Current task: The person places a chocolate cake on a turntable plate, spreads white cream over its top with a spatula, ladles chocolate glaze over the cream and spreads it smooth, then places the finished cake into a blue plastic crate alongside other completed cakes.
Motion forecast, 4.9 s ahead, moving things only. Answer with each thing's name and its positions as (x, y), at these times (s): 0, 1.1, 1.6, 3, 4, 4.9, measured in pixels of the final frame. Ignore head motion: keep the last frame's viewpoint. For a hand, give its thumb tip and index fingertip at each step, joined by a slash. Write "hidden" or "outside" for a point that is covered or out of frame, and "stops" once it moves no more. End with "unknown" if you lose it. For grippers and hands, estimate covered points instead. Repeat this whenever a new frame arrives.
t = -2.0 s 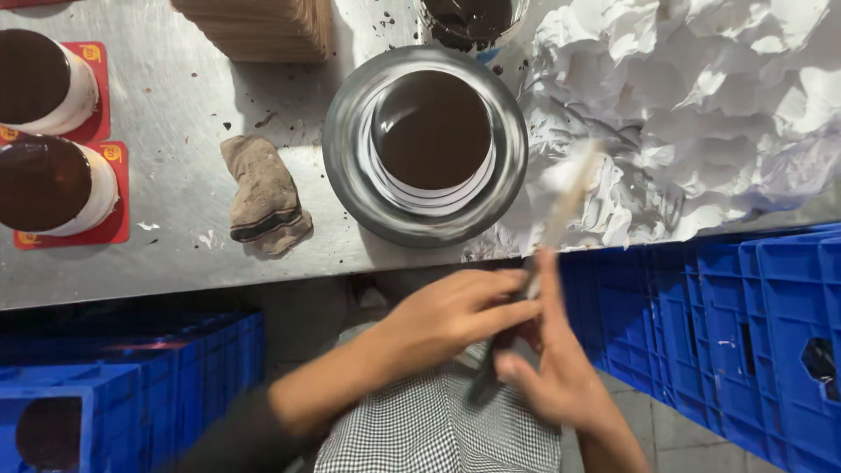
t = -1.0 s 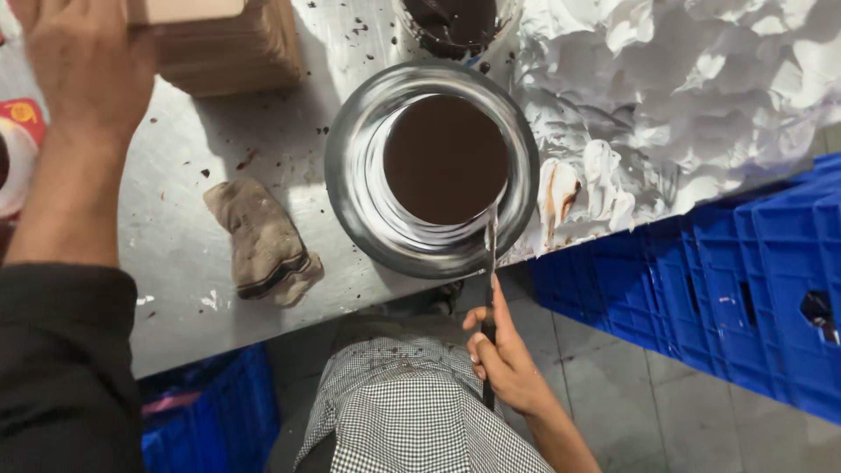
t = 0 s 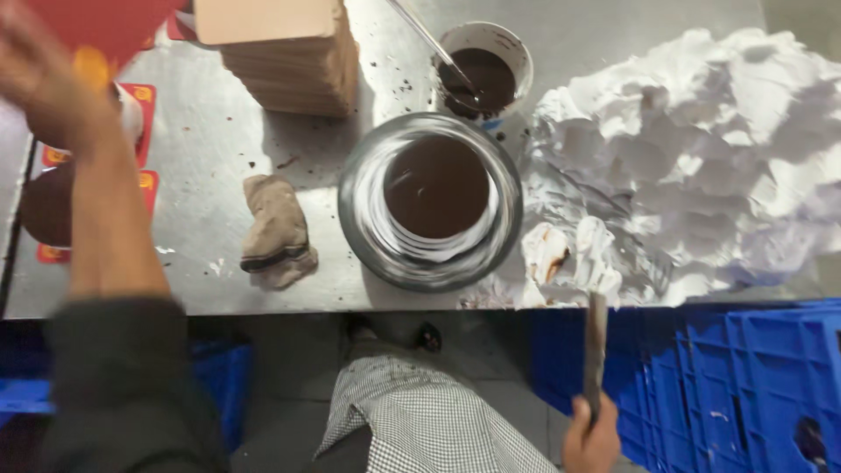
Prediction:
black-handled metal spatula: (595, 361) (378, 264) (181, 260) (459, 197) (355, 264) outside
chocolate-glazed cream cake: (436, 189) (308, 221) outside outside hidden hidden
red square cake board: (92, 29) (264, 268) outside outside hidden hidden
left hand: outside/(4, 29) (326, 304)/(328, 286) (55, 328)/(14, 304) (281, 199)/(278, 159) (434, 344)/(440, 328) (741, 379)/(776, 370)
right hand: (579, 391)/(588, 380) (397, 284)/(387, 252) (204, 277)/(186, 255) (437, 291)/(456, 233) (395, 318)/(392, 267) outside

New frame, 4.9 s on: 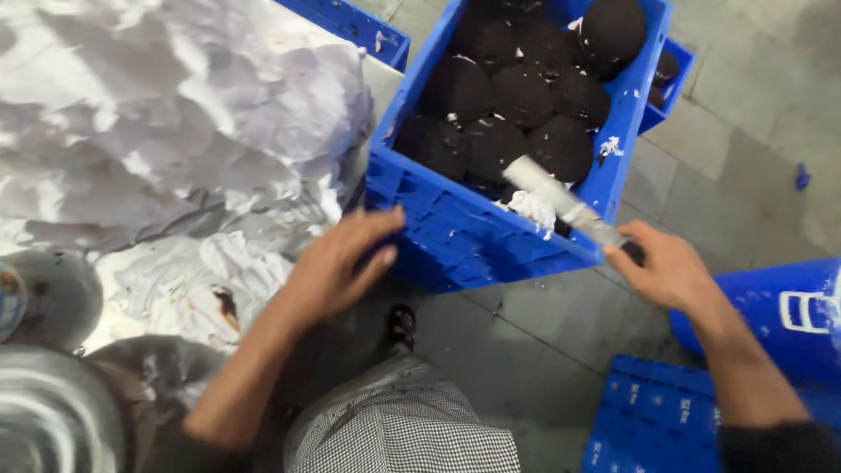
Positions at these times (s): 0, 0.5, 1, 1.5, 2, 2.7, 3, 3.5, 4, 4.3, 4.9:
black-handled metal spatula: (585, 221) (477, 188) (545, 180) (308, 283) (142, 391) (211, 347) (76, 422) (36, 420) (343, 272) (316, 324) (305, 339)
round chocolate sponge cake: (430, 148) (436, 144) (480, 110) (173, 272) (10, 434) outside outside outside outside outside outside
left hand: (388, 256)/(395, 221) (445, 152)/(435, 120) (475, 146)/(476, 82) outside outside outside outside outside outside outside outside
right hand: (610, 252)/(619, 235) (482, 198)/(491, 191) (553, 198)/(564, 182) (324, 306)/(327, 280) (168, 400)/(160, 374) (250, 345)/(215, 328) (172, 417)/(102, 414) (104, 462)/(29, 446) (351, 291)/(337, 264) (309, 329)/(295, 319) (323, 352)/(313, 326)

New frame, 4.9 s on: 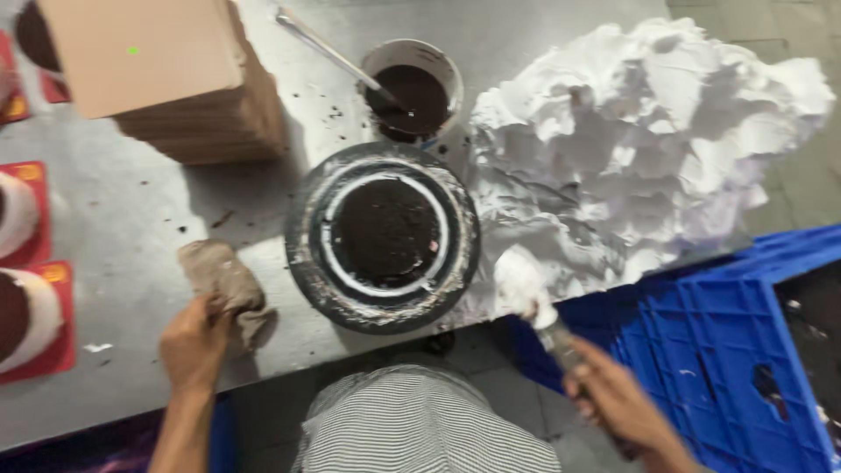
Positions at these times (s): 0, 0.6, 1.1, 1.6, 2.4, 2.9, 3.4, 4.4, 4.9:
black-handled metal spatula: (559, 342) (503, 262) (660, 260) (612, 222) (568, 264) (622, 189) (627, 242) (500, 216) (513, 212)
left hand: (228, 301)/(212, 285) (329, 268)/(292, 222) (326, 254)/(304, 207) (238, 303)/(191, 258) (280, 288)/(282, 268) (320, 318)/(330, 304) (353, 322)/(368, 318) (303, 266)/(309, 252) (283, 223)/(297, 216)
right hand: (575, 367)/(565, 338) (536, 306)/(520, 275) (651, 294)/(673, 261) (611, 220)/(610, 189) (584, 294)/(569, 260) (610, 207)/(620, 172) (635, 255)/(631, 223) (535, 254)/(521, 218) (526, 238)/(521, 207)

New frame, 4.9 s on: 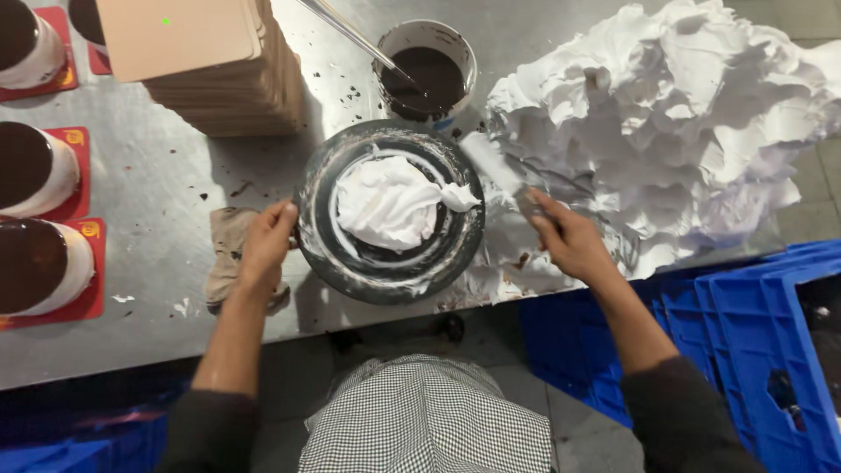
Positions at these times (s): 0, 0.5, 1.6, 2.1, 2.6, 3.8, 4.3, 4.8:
black-handled metal spatula: (523, 197) (546, 269) (459, 221) (453, 221) (455, 243) (445, 273) (426, 280) (685, 320)
left hand: (299, 196)/(312, 191) (307, 243)/(315, 227) (281, 228)/(295, 219) (363, 295)/(369, 284) (391, 301)/(404, 299) (404, 361)/(427, 328) (357, 358)/(364, 349) (326, 372)/(329, 366)
right hand: (535, 223)/(532, 192) (558, 281)/(537, 256) (489, 268)/(460, 223) (510, 258)/(463, 221) (505, 277)/(468, 231) (466, 327)/(450, 277) (441, 335)/(430, 284) (677, 354)/(696, 313)

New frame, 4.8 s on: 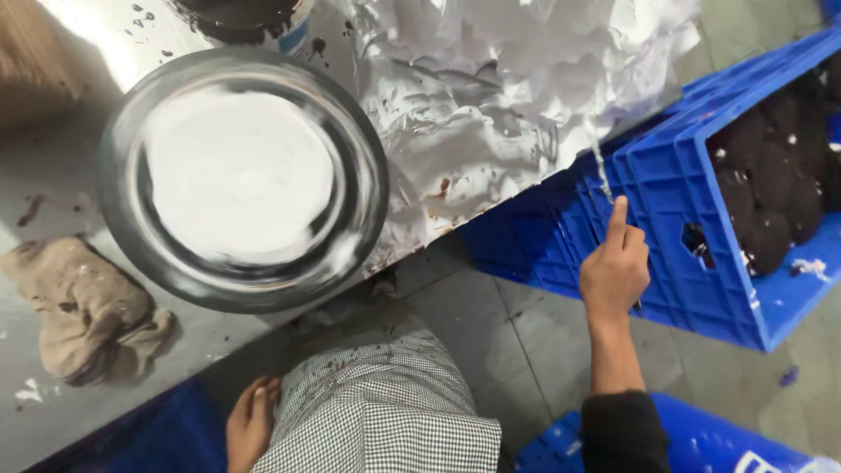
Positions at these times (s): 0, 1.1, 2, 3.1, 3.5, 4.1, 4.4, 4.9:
black-handled metal spatula: (610, 200) (575, 183) (246, 167) (210, 124) (267, 107) (177, 90) (361, 152) (314, 184)
round metal turntable: (244, 180) (249, 186) (242, 186) (244, 181) (242, 183) (251, 174) (275, 156) (251, 174)
left hand: (265, 370)/(268, 359) (326, 263)/(326, 240) (236, 258)/(240, 235) (234, 253)/(233, 234) (212, 252)/(208, 225) (248, 256)/(241, 229) (180, 217)/(173, 195) (205, 245)/(199, 217)
right hand: (607, 235)/(619, 191) (573, 187)/(565, 156) (280, 202)/(216, 211) (239, 178)/(188, 177) (303, 146)/(235, 159) (209, 157)/(172, 151) (368, 190)/(311, 189) (274, 211)/(213, 222)

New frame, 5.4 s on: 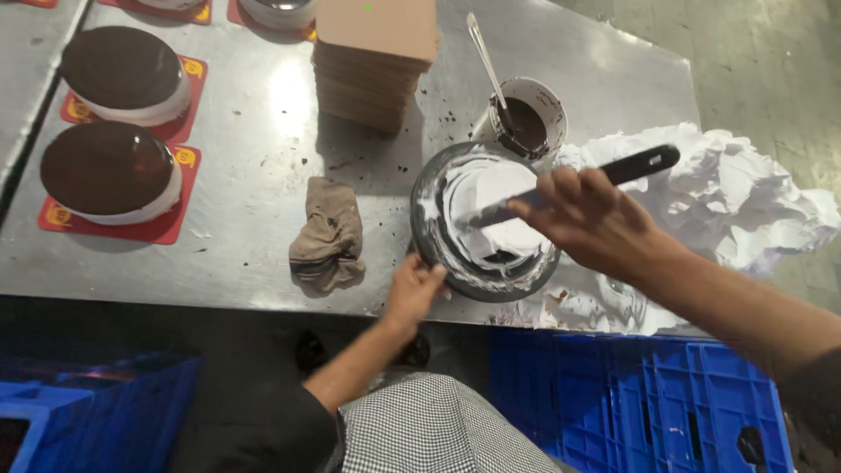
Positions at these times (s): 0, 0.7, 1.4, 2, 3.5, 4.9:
black-handled metal spatula: (565, 191) (570, 195) (596, 194) (656, 292) (548, 302) (542, 348)
round metal turntable: (485, 222) (483, 222) (481, 216) (464, 235) (460, 228) (462, 227)
crumpled brown cloth: (327, 235) (327, 235) (327, 235) (334, 227) (344, 190) (344, 190)
left hand: (444, 250)/(439, 242) (433, 238)/(418, 221) (452, 261)/(409, 229) (336, 257)/(327, 207) (414, 245)/(417, 237) (410, 282)/(398, 258)
right hand: (568, 216)/(532, 204) (571, 215)/(521, 217) (582, 217)/(546, 206) (664, 320)/(653, 279) (559, 325)/(555, 301) (555, 379)/(556, 371)

